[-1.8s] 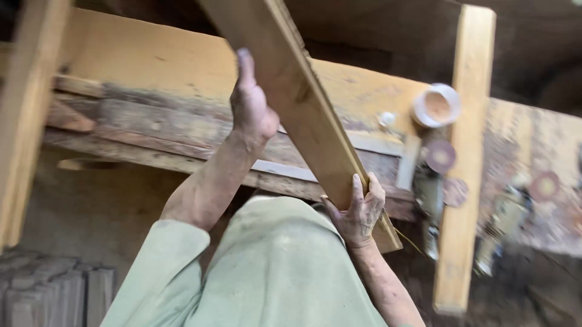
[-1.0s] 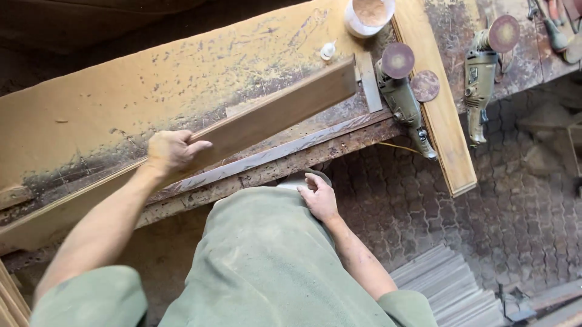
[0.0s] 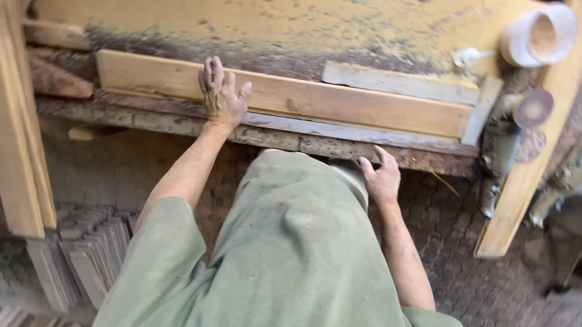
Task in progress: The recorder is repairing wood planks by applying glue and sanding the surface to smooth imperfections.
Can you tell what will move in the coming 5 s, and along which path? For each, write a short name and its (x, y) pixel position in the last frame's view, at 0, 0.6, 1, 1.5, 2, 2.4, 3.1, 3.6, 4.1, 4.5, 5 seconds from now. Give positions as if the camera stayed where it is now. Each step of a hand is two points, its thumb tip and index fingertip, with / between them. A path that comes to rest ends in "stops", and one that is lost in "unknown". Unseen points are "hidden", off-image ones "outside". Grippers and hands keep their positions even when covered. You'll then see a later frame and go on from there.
small white glue bottle: (467, 57) (467, 57) (467, 57) (452, 116) (436, 179) (423, 233) (423, 202) (398, 177) (393, 167) (417, 161) (438, 163)
left hand: (250, 84)/(232, 76) (257, 85)/(243, 87) (475, 105)/(469, 78) (522, 141)/(508, 138) (527, 269)/(495, 267) (466, 262)/(474, 245) (477, 204)/(464, 181) (454, 180)/(446, 163) (449, 174)/(443, 160) (470, 169)/(460, 155) (489, 170)/(475, 163)
right hand: (363, 161)/(377, 148) (396, 165)/(402, 156) outside outside (547, 267)/(552, 268) outside outside/(580, 58) (505, 144)/(507, 143) (431, 162)/(482, 141) (429, 166)/(479, 139) (445, 193)/(483, 180)

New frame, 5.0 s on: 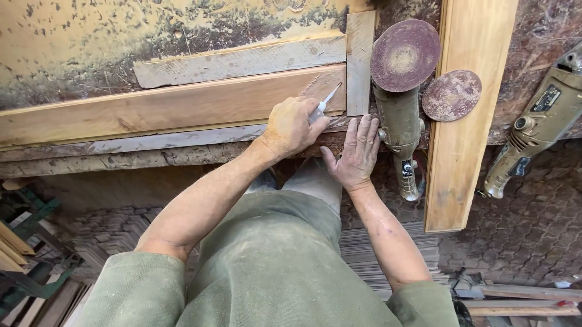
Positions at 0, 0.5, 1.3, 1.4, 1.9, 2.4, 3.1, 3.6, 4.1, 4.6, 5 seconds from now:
small white glue bottle: (318, 110) (307, 112) (251, 120) (240, 124) (231, 127) (231, 128) (235, 128) (230, 127) (231, 126) (233, 129) (236, 126)
loose round sanding disc: (451, 95) (451, 95) (451, 95) (451, 95) (451, 95) (451, 95) (416, 114) (330, 69) (333, 68) (324, 108) (325, 96)
left hand: (327, 120)/(314, 116) (316, 119)/(304, 120) (262, 126)/(255, 117) (250, 130)/(244, 121) (245, 133)/(235, 122) (244, 134)/(233, 121) (249, 135)/(236, 118) stops
right hand: (319, 148)/(352, 120) (318, 147)/(351, 121) (264, 147)/(267, 108) (276, 130)/(289, 85) (275, 113)/(300, 67) (315, 142)/(341, 116) (428, 110)/(420, 90) (332, 50)/(342, 64) (335, 50)/(351, 67) (318, 101)/(353, 84) (323, 104)/(321, 85)

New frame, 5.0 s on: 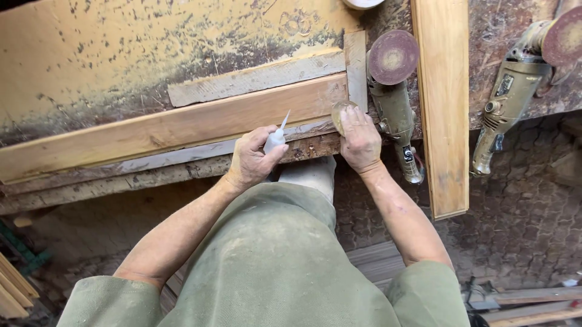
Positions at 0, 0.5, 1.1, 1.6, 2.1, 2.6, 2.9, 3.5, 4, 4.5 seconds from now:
small white glue bottle: (276, 140) (274, 137) (305, 132) (344, 125) (344, 125) (310, 140) (195, 153) (183, 146) (171, 153) (186, 152)
loose round sanding disc: (346, 118) (335, 112) (351, 134) (364, 152) (368, 153) (371, 111) (254, 112) (252, 103) (254, 101) (252, 97)
left hand: (287, 146)/(279, 133) (285, 144)/(278, 128) (314, 140)/(307, 126) (352, 133)/(340, 132) (354, 131)/(344, 131) (316, 147)/(310, 139) (201, 151)/(201, 154) (185, 142)/(189, 158) (173, 150)/(177, 165) (187, 150)/(191, 163)
right hand: (343, 126)/(342, 110) (333, 122)/(326, 104) (320, 137)/(311, 126) (365, 159)/(357, 145) (365, 159)/(361, 144) (357, 123)/(350, 106) (244, 122)/(227, 111) (236, 116)/(219, 105) (235, 116)/(216, 103) (230, 114)/(212, 102)

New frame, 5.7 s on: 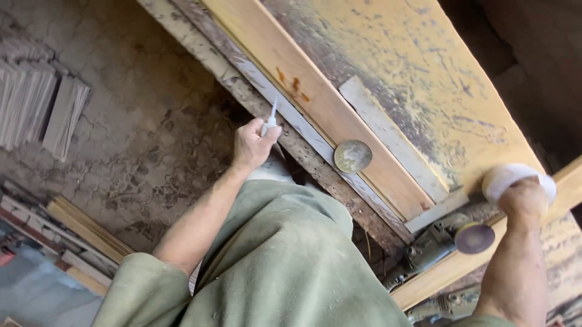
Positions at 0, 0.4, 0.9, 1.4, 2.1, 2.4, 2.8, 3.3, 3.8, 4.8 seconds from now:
small white glue bottle: (269, 127) (250, 111) (267, 117) (286, 136) (275, 127) (285, 134) (312, 153) (321, 154) (325, 159) (312, 146)
loose round sanding disc: (353, 156) (353, 156) (379, 180) (338, 125) (328, 118) (339, 137) (373, 175) stops
left hand: (278, 129)/(263, 141) (257, 116)/(249, 125) (278, 122)/(264, 131) (293, 142)/(290, 136) (282, 136)/(280, 124) (291, 143)/(286, 129) (317, 158)/(309, 156) (327, 159)/(309, 164) (332, 163)/(315, 169) (320, 151)/(303, 158)
right hand: (504, 183)/(518, 185) (483, 153)/(473, 157) (345, 169)/(377, 157) (324, 125)/(323, 118) (324, 133)/(318, 116) (328, 144)/(324, 130) (364, 180)/(363, 165) stops

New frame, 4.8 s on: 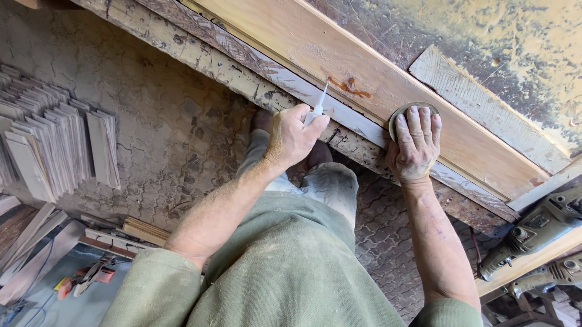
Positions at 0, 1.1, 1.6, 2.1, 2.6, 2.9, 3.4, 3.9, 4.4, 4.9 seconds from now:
small white glue bottle: (315, 114) (238, 106) (151, 16) (130, 6) outside outside outside (114, 14) (130, 54) (232, 77)
loose round sanding disc: (414, 124) (371, 101) (222, 6) (253, 28) (247, 25) (247, 25) (253, 23) outside (269, 77) (239, 53)
left hand: (326, 117)/(308, 133) (248, 112)/(244, 105) (157, 13)/(158, 39) (139, 6)/(128, 38) outside/(79, 28) outside/(72, 21) outside (129, 20)/(113, 48) (136, 63)/(138, 62) (240, 87)/(233, 82)
right hand: (396, 134)/(396, 114) (359, 122)/(364, 103) (256, 53)/(244, 39) (291, 77)/(274, 49) (288, 72)/(272, 41) (288, 73)/(270, 41) (283, 75)/(275, 42) (206, 10)/outside (285, 111)/(273, 83) outside

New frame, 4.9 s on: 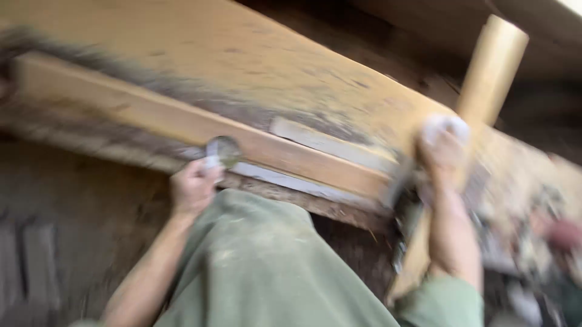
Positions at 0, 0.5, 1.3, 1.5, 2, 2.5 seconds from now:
small white glue bottle: (212, 163) (149, 179) (104, 139) (107, 137) (121, 137) (116, 153)
white plastic tub of sawdust: (444, 134) (292, 88) (257, 80) stops
left hand: (218, 169)/(213, 166) (158, 180)/(157, 194) (108, 136)/(107, 154) (112, 133)/(109, 150) (123, 132)/(127, 145) (121, 149)/(123, 166)
right hand: (425, 132)/(442, 121) (297, 117)/(297, 116) (303, 81)/(305, 82) (304, 81)/(305, 81) (273, 80)/(276, 77) (229, 100)/(227, 100)

